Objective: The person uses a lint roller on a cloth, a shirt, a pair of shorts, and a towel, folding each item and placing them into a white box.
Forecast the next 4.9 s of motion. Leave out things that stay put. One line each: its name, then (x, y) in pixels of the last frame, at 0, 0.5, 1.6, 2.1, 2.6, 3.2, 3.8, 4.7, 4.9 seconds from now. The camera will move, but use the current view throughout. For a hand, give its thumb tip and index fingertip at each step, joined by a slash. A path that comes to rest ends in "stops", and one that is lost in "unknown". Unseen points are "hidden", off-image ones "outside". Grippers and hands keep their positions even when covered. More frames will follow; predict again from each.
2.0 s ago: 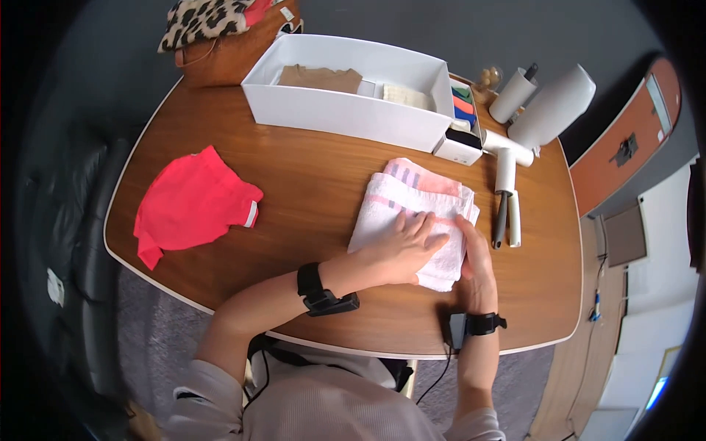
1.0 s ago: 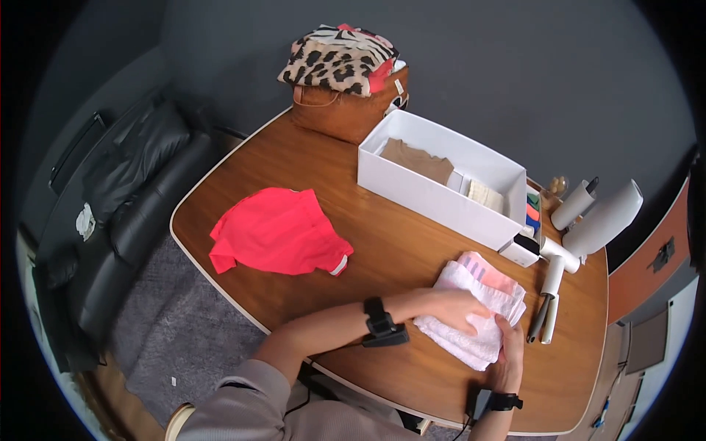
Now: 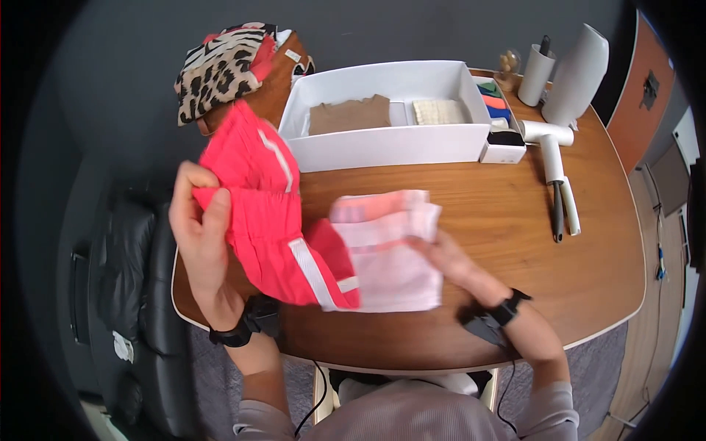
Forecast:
folded white and pink towel: (383, 250) (289, 252) stops
red shorts with white stripes: (268, 215) (523, 193) (449, 252) (446, 254) (447, 250) (471, 183) (445, 257) (438, 274) (435, 267)
left hand: (222, 188)/(215, 197) (453, 161)/(467, 146) (375, 245)/(365, 241) (405, 238)/(378, 209) (398, 228)/(388, 234) (396, 171)/(385, 131) (392, 299)/(398, 262) (398, 288)/(422, 251) (398, 284)/(412, 243)
right hand: (406, 240)/(403, 230) (502, 198)/(461, 203) (524, 271)/(526, 255) (511, 249)/(513, 247) (528, 243)/(523, 237) (584, 168)/(588, 163) (533, 251)/(536, 230) (555, 181)/(568, 190) (560, 202)/(567, 209)

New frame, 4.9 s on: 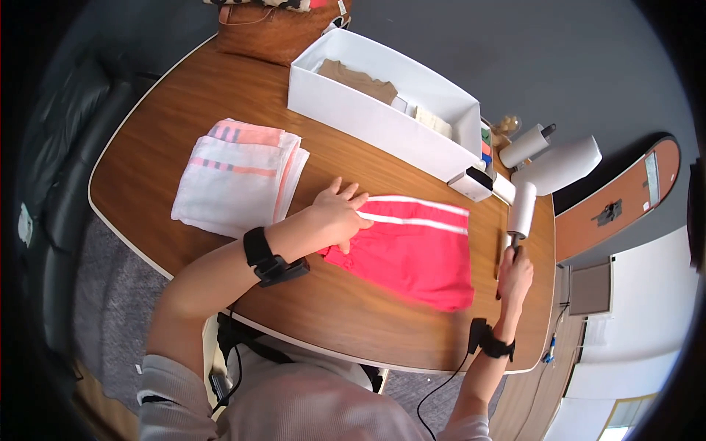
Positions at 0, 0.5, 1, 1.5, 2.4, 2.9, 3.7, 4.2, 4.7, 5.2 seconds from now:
red shorts with white stripes: (406, 248) (399, 234) stops
lint roller with dark handle: (521, 216) (392, 224) (446, 218) (465, 216) (459, 219) (464, 226) (441, 227) (475, 222) (446, 242) (492, 241)
right hand: (508, 247)/(510, 255) (406, 260)/(415, 265) (448, 250)/(455, 259) (468, 256)/(462, 266) (464, 250)/(464, 260) (472, 263)/(463, 276) (450, 259)/(451, 264) (478, 260)/(470, 272) (454, 273)/(454, 278) (494, 268)/(489, 278)

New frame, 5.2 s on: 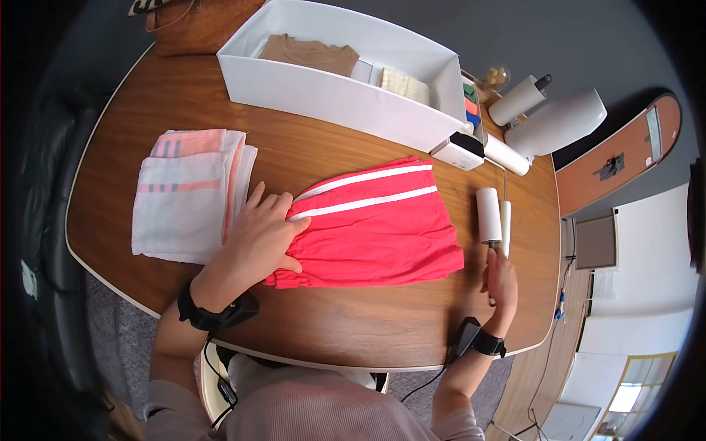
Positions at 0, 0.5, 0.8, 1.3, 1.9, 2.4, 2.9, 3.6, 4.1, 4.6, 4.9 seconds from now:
lint roller with dark handle: (489, 220) (419, 230) (412, 261) (448, 277) (427, 282) (448, 235) (437, 310) (365, 246) (376, 160) (320, 223) (332, 175)
left hand: (294, 269)/(305, 220) (386, 222)/(403, 208) (386, 224)/(388, 204) (382, 240)/(408, 214) (392, 249)/(421, 208) (380, 252)/(424, 207) (376, 250)/(421, 208) (389, 326)/(406, 282) (374, 332)/(405, 287) unknown
right hand: (493, 250)/(487, 260) (445, 238)/(449, 236) (438, 272)/(446, 270) (466, 300)/(466, 288) (455, 280)/(458, 273) (472, 255)/(479, 251) (466, 295)/(468, 297) (400, 260)/(405, 251) (401, 180)/(411, 174) (352, 237)/(359, 222) (356, 202)/(368, 195)

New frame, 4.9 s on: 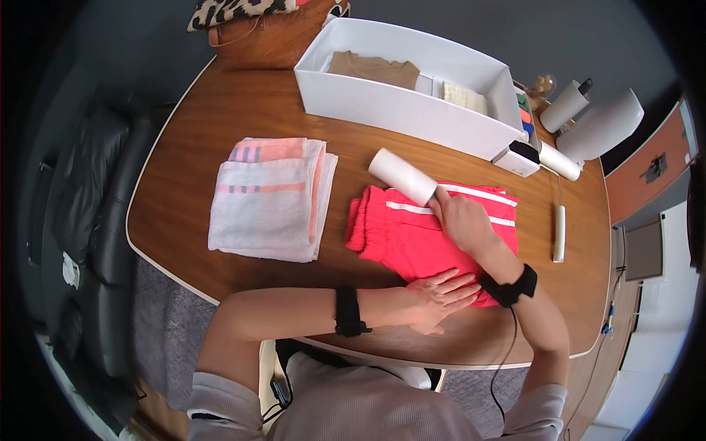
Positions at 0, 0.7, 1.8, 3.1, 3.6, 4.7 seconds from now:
lint roller with dark handle: (408, 181) (426, 223) (409, 238) (388, 269) (447, 234) (464, 271)
left hand: (437, 333)/(475, 295) (422, 203)/(428, 204) (419, 198)/(410, 203) (419, 184)/(409, 194) (467, 185)/(459, 199) (455, 220)/(455, 224)
right hand: (430, 205)/(441, 200) (446, 245)/(455, 238) (437, 261)/(450, 256) (422, 281)/(436, 271) (471, 253)/(483, 248) (487, 284)/(497, 275)

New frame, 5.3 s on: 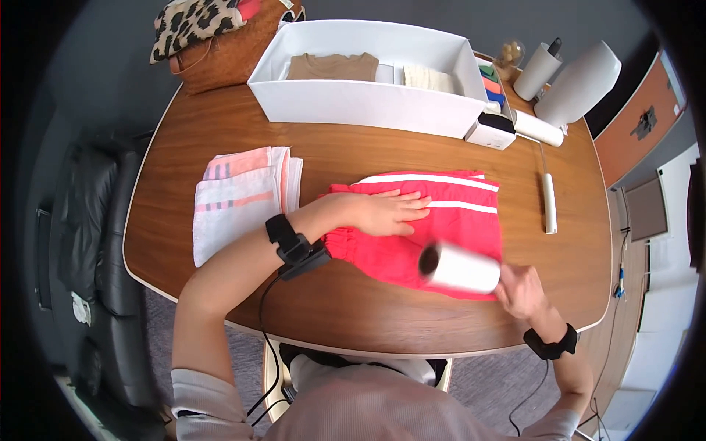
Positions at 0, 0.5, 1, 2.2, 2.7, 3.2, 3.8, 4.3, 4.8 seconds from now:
red shorts with white stripes: (420, 230) (405, 229) (410, 221) (392, 227) (399, 242) (399, 242) (406, 256) (411, 265) (432, 170)
lint roller with dark handle: (466, 270) (470, 205) (470, 212) (448, 223) (438, 220) (489, 187) (450, 192) (420, 159) (579, 138)
left hand: (409, 236)/(426, 210) (396, 257)/(394, 206) (410, 257)/(380, 211) (355, 292)/(346, 221) (369, 299)/(364, 228) unknown
right hand: (488, 286)/(498, 275) (480, 236)/(492, 239) (484, 252)/(496, 252) (460, 255)/(473, 250) (454, 257)/(458, 251) (494, 214)/(500, 217) (481, 202)/(472, 181) (458, 181)/(448, 164) (548, 170)/(547, 163)

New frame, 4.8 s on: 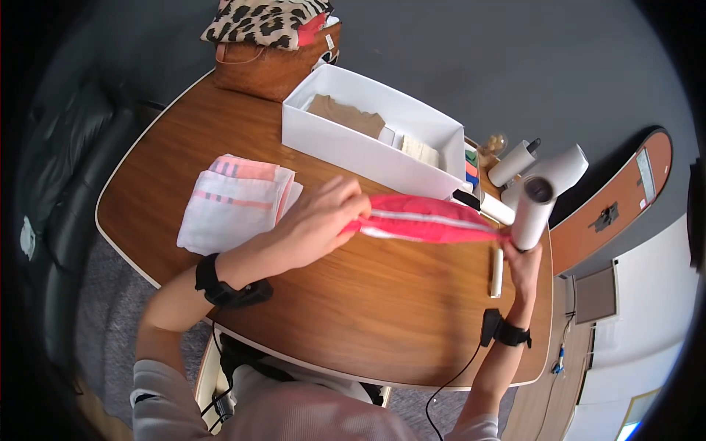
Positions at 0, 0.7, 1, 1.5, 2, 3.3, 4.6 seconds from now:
red shorts with white stripes: (421, 218) (407, 272) (397, 260) stops
lint roller with dark handle: (531, 218) (394, 265) (419, 253) (481, 251) (412, 267) (439, 268) (417, 286)
left hand: (351, 231)/(361, 217) (336, 307)/(355, 285) (334, 309)/(354, 288) (333, 309)/(354, 283) (342, 300)/(362, 271) stops
right hand: (501, 239)/(501, 234) (413, 293)/(421, 293) (428, 283)/(437, 282) (480, 275)/(485, 280) (420, 296)/(431, 296) (440, 295)/(451, 298) (421, 314)/(431, 313)

